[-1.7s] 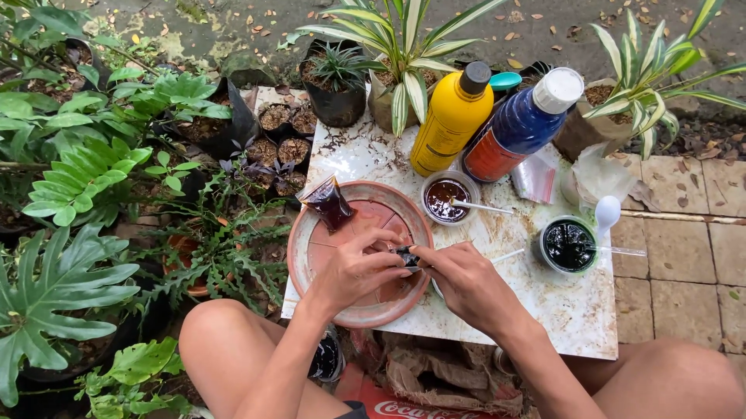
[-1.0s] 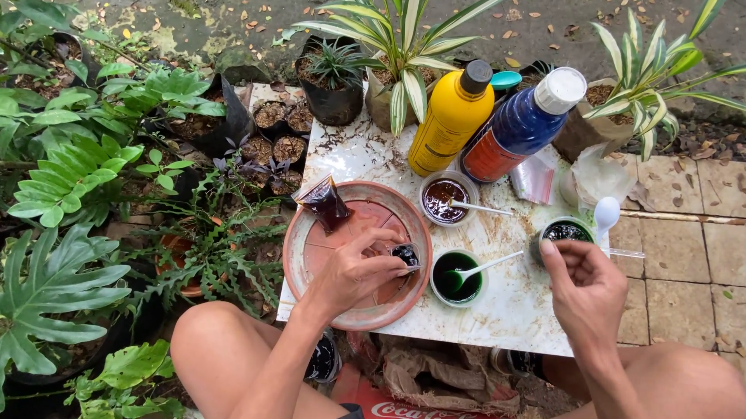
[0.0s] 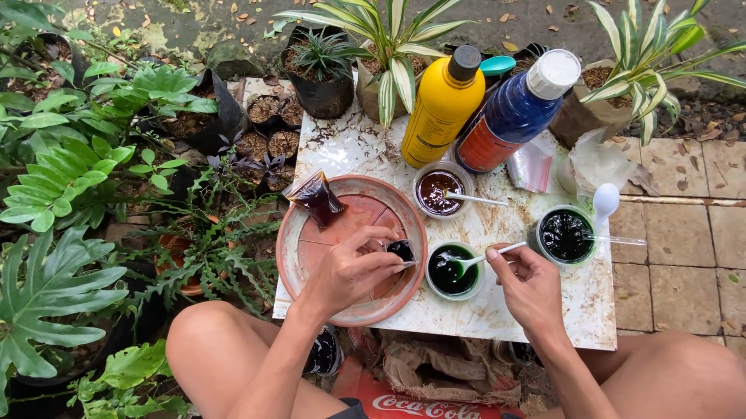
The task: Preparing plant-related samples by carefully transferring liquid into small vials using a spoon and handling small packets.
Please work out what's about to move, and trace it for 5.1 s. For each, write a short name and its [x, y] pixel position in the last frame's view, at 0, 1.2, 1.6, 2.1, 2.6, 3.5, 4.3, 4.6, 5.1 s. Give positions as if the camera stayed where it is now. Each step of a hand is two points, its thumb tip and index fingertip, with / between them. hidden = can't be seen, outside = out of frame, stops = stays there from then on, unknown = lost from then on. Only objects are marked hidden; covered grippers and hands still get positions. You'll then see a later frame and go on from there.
white plastic spoon with green stain: [483, 257] [488, 241] [431, 250] [486, 244] [495, 253] [483, 259] [496, 259] [484, 244] [419, 258]
right hand: [488, 254]/[490, 248] [519, 236]/[513, 231] [451, 254]/[450, 246] [512, 248]/[514, 236] [513, 253]/[510, 247] [493, 257]/[493, 252] [518, 255]/[512, 249] [512, 238]/[507, 233] [445, 267]/[444, 255]

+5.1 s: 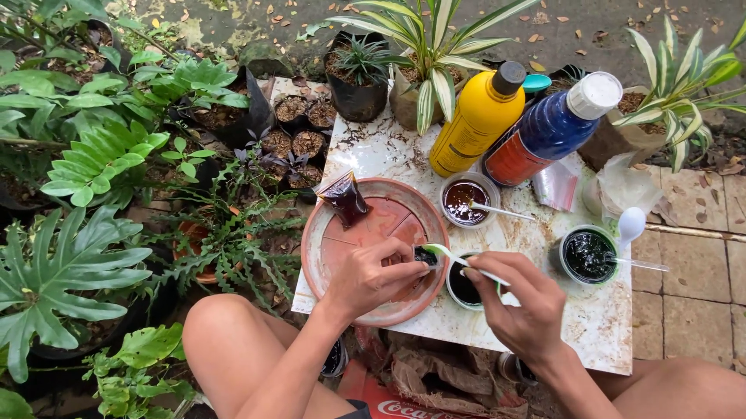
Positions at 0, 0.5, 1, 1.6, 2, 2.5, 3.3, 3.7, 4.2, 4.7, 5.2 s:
white plastic spoon with green stain: [464, 263] [523, 265] [497, 273] [501, 271] [510, 271] [518, 257] [467, 255] [529, 253] [517, 269] [501, 274] [504, 273]
right hand: [469, 276]/[469, 264] [546, 264]/[540, 259] [512, 272]/[508, 267] [510, 269]/[509, 263] [529, 266]/[527, 261] [544, 258]/[540, 251] [476, 257]/[473, 250] [552, 260]/[550, 249] [537, 269]/[534, 264] [516, 269]/[516, 263] [514, 269]/[513, 264]

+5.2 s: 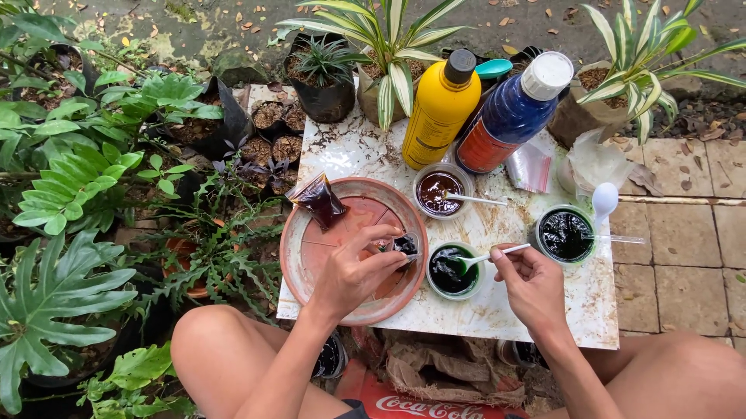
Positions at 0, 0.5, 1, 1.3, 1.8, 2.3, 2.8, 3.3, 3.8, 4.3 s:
white plastic spoon with green stain: [486, 257] [491, 254] [500, 244] [484, 233] [456, 251] [519, 243] [504, 258] [495, 263] stops
right hand: [495, 253]/[495, 248] [507, 249]/[506, 243] [522, 240]/[521, 235] [503, 229]/[502, 223] [467, 263]/[468, 249] [537, 250]/[538, 239] [519, 262]/[518, 252] [507, 266]/[505, 258] stops

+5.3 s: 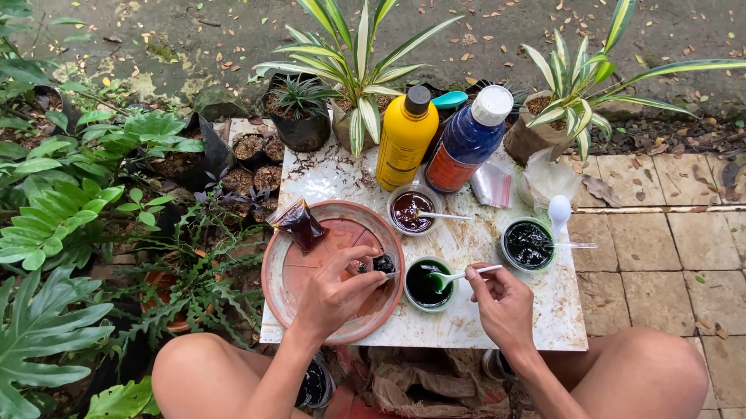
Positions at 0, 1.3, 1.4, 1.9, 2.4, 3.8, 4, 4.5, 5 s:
white plastic spoon with green stain: [463, 275] [470, 271] [472, 270] [456, 250] [418, 266] [459, 270] stops
right hand: [468, 276]/[467, 270] [487, 271]/[483, 264] [490, 272]/[486, 263] [475, 251]/[470, 243] [427, 276]/[426, 266] [468, 268]/[466, 265] [469, 268]/[466, 265] [467, 273]/[464, 268] [466, 274]/[463, 271]

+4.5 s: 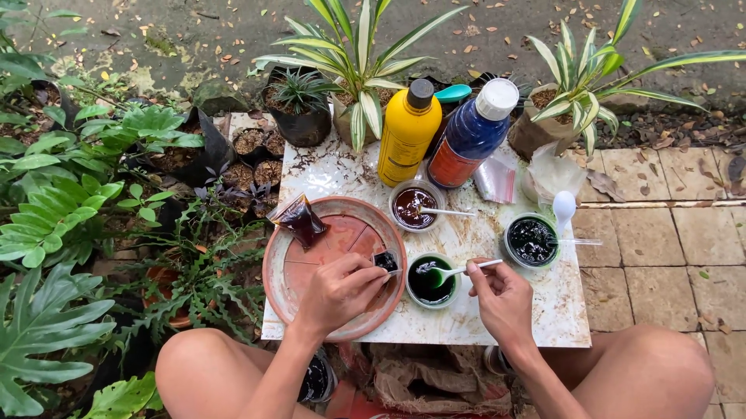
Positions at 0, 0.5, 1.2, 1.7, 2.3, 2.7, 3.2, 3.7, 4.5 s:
white plastic spoon with green stain: [464, 269] [461, 271] [464, 273] [463, 271] [464, 270] [468, 268] [467, 254] [410, 262] [457, 270]
right hand: [469, 270]/[466, 264] [469, 271]/[466, 268] [471, 273]/[468, 272] [475, 270]/[472, 266] [474, 270]/[471, 264] [484, 267]/[480, 261] [487, 252]/[483, 247] [420, 273]/[415, 261] [469, 272]/[466, 266]

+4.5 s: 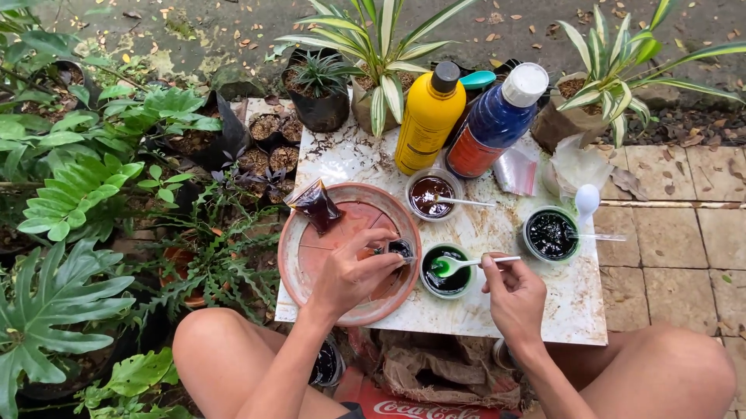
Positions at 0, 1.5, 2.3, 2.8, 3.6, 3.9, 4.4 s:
white plastic spoon with green stain: [473, 262] [488, 262] stops
left hand: [395, 263]/[400, 259] [396, 257]/[397, 259] [391, 258]/[388, 222] [387, 255]/[388, 228] [375, 252]/[378, 229] [372, 250]/[376, 230] [388, 255]/[393, 234]
right hand: [486, 264]/[483, 259] [410, 261]/[411, 251] [412, 254]/[407, 260] [414, 251]/[410, 257] [416, 252]/[412, 257] [416, 254]/[413, 258] [406, 258]/[402, 260]

